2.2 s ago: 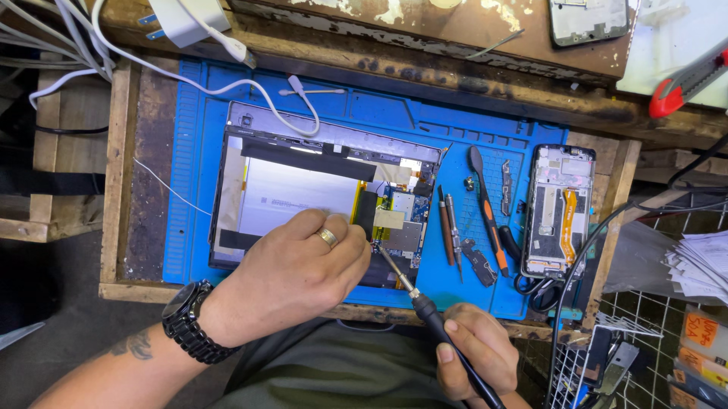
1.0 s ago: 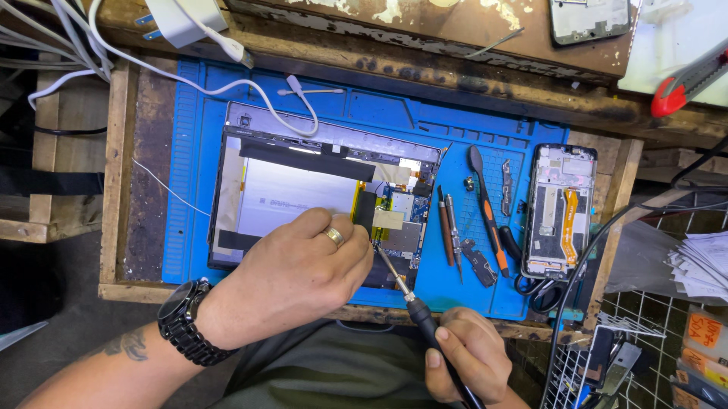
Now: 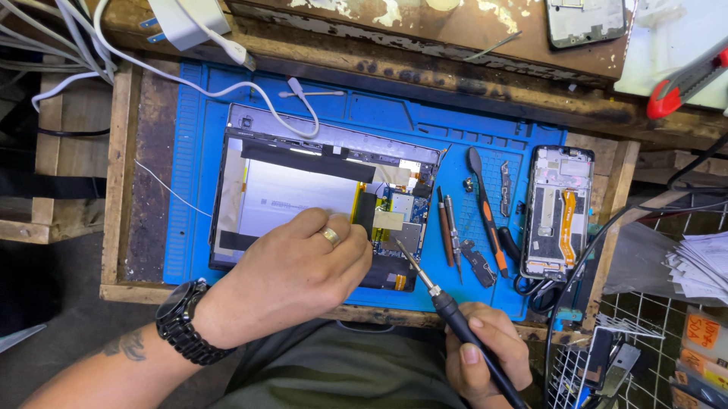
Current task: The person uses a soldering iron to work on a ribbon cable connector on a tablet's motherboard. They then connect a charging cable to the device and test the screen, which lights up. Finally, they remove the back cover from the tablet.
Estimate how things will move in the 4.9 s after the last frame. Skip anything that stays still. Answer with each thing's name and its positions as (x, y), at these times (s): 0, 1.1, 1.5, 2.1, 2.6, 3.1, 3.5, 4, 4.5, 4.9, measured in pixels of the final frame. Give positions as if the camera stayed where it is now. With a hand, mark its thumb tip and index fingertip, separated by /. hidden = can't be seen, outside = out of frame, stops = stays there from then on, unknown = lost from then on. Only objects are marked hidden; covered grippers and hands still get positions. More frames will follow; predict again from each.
soldering iron: (449, 311) (495, 306) (572, 307) outside outside hidden hidden hidden hidden hidden
tweezers: hidden (229, 170) (204, 188) (203, 181) (212, 190) (195, 172) (179, 196) stops
tablet without back cover: (325, 210) (325, 210) (325, 210) (325, 210) (325, 210) (325, 210) (325, 210) (321, 215) (331, 212) (313, 243)
left hand: (342, 266)/(353, 245) (208, 190)/(215, 166) (196, 197)/(188, 185) (196, 192)/(188, 184) (200, 209)/(195, 194) (193, 198)/(185, 179) (276, 272)/(268, 215) (298, 285)/(303, 226) (295, 283)/(295, 237) (251, 300)/(240, 264)
right hand: (472, 345)/(485, 323) (500, 335)/(523, 313) (570, 344)/(596, 325) outside outside outside (536, 193)/(528, 168) (426, 187)/(417, 147) (442, 177)/(429, 149) (483, 196)/(453, 162)

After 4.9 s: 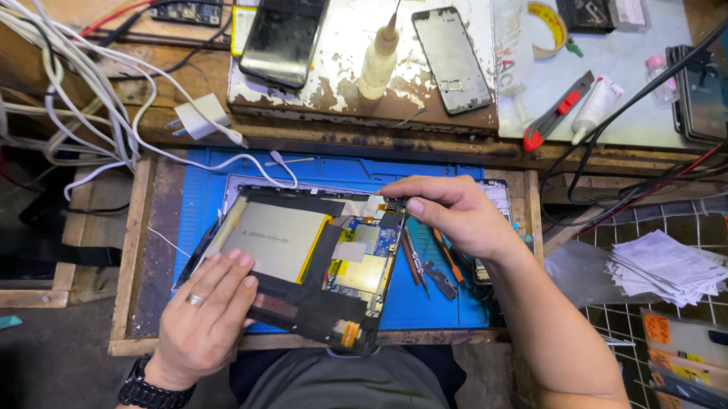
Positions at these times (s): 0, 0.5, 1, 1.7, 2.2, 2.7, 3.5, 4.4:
tablet without back cover: (301, 259) (312, 263) (325, 258) (300, 252) (293, 254) (289, 255) (289, 251) (290, 246)
left hand: (258, 309)/(250, 278) (232, 287)/(223, 264) (236, 269)/(244, 243) (253, 260)/(253, 239) stops
right hand: (407, 208)/(387, 193) (419, 225)/(412, 186) (423, 243)/(419, 205) (386, 259)/(386, 232) (363, 256)/(363, 241) (364, 252)/(361, 236) (360, 246)/(357, 231) (361, 242)/(358, 228)

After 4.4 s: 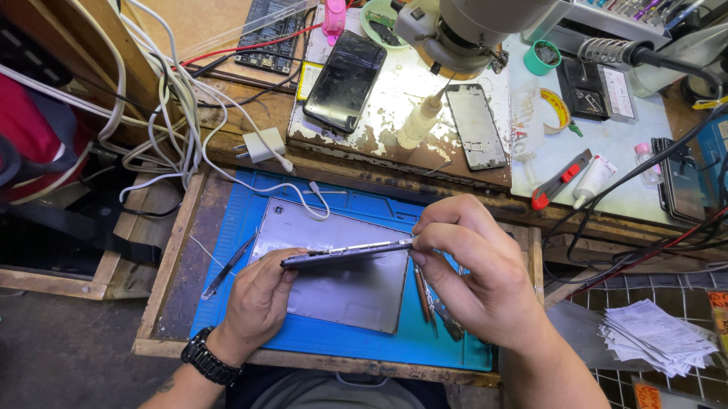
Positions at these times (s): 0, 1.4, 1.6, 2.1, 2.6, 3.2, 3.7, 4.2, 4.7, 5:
tablet without back cover: (350, 254) (350, 251) (350, 251) (347, 250) (347, 250) (347, 247) (357, 241) (379, 239) (387, 243) (399, 253)
left hand: (296, 268)/(302, 251) (295, 266)/(298, 254) (294, 266)/(296, 258) (294, 266)/(294, 259) (295, 266)/(294, 261) (293, 265)/(293, 258) (314, 269)/(285, 224) (314, 269)/(307, 253) (314, 280)/(302, 248) (313, 278)/(310, 249)
right hand: (415, 256)/(419, 242) (414, 247)/(419, 235) (415, 246)/(420, 234) (414, 244)/(420, 233) (415, 245)/(421, 233) (415, 242)/(421, 230) (412, 234)/(420, 211) (413, 256)/(419, 210) (405, 259)/(401, 239) (406, 266)/(402, 246)

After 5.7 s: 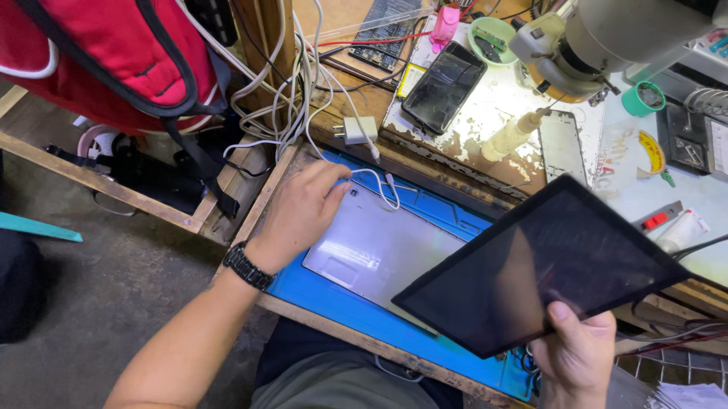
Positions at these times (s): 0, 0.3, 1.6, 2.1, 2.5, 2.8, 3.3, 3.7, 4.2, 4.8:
tablet without back cover: (540, 267) (515, 284) (489, 310) (498, 286) (497, 278) (498, 274) (499, 269) (507, 264) (518, 262) (513, 255)
thin white USB cable: (379, 184) (352, 170) (319, 164) (316, 182) (311, 193) (312, 196) (312, 201) (334, 210) stops
left hand: (349, 190)/(348, 177) (389, 224)/(389, 204) (327, 200)/(344, 178) (331, 224)/(339, 211) (333, 237)/(333, 229) (336, 244)/(336, 237) (331, 242)/(335, 232) (156, 252)/(158, 248) (281, 259)/(282, 256) (291, 255)/(287, 253)
right hand: (557, 306)/(557, 283) (537, 318)/(538, 294) (486, 314)/(496, 299) (498, 313)/(505, 299) (499, 309)/(508, 297) (501, 305)/(508, 294) (498, 298)/(505, 290) (506, 294)/(512, 289) (519, 288)/(540, 259) (527, 268)/(548, 231)

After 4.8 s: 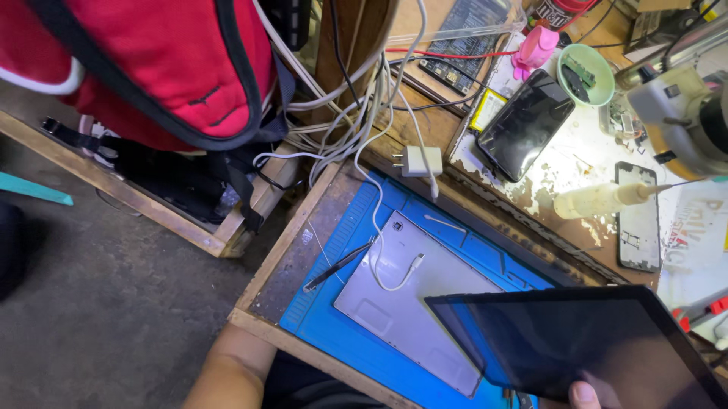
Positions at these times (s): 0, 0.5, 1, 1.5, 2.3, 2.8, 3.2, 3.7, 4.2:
tablet without back cover: (580, 349) (575, 355) (567, 360) (553, 350) (574, 375) (580, 367) (585, 374) (539, 362) (543, 370)
bunch of white cables: hidden (190, 288) (132, 371) outside (326, 376) (438, 394) outside stops
thick white charging cable: hidden hidden hidden hidden (321, 345) (329, 366) (337, 373) outside outside
left hand: (306, 265)/(301, 261) (187, 297)/(188, 309) (159, 310)/(176, 298) (328, 392)/(337, 350) (381, 368)/(389, 354) outside/(416, 403) outside outside outside
right hand: (597, 371)/(627, 333) (574, 379)/(587, 345) (572, 387)/(574, 351) (554, 391)/(558, 366) (575, 405)/(591, 370) outside/(580, 393) outside (544, 408)/(554, 401) (525, 394)/(532, 384)

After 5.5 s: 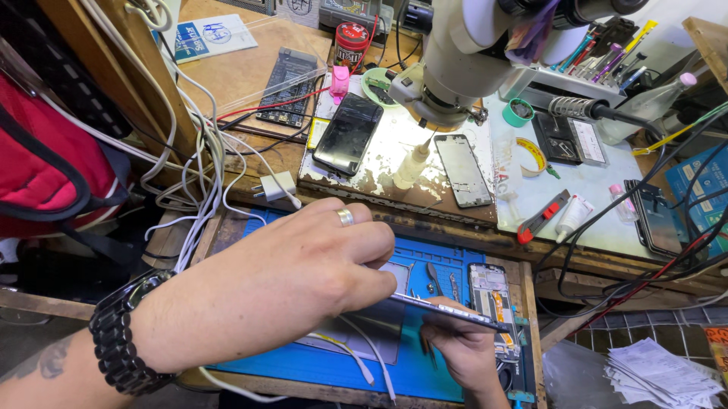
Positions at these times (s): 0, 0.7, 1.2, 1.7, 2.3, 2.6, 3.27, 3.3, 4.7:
tablet without back cover: (432, 310) (433, 302) (412, 281) (413, 285) (404, 316) (408, 295) (419, 267) (419, 266) (408, 293)
left hand: (354, 300)/(373, 293) (364, 302)/(367, 299) (376, 247)/(389, 248) (385, 252)/(403, 237) (343, 357)/(319, 288) (373, 336)/(336, 261) (371, 287)/(347, 222) (369, 285)/(347, 222) (359, 326)/(333, 255)
right hand: (425, 332)/(425, 311) (428, 328)/(429, 317) (430, 306)/(431, 297) (428, 308)/(428, 297) (416, 333)/(414, 315) (422, 323)/(423, 308) (437, 300)/(436, 284) (437, 298)/(436, 283) (420, 300)/(419, 287)

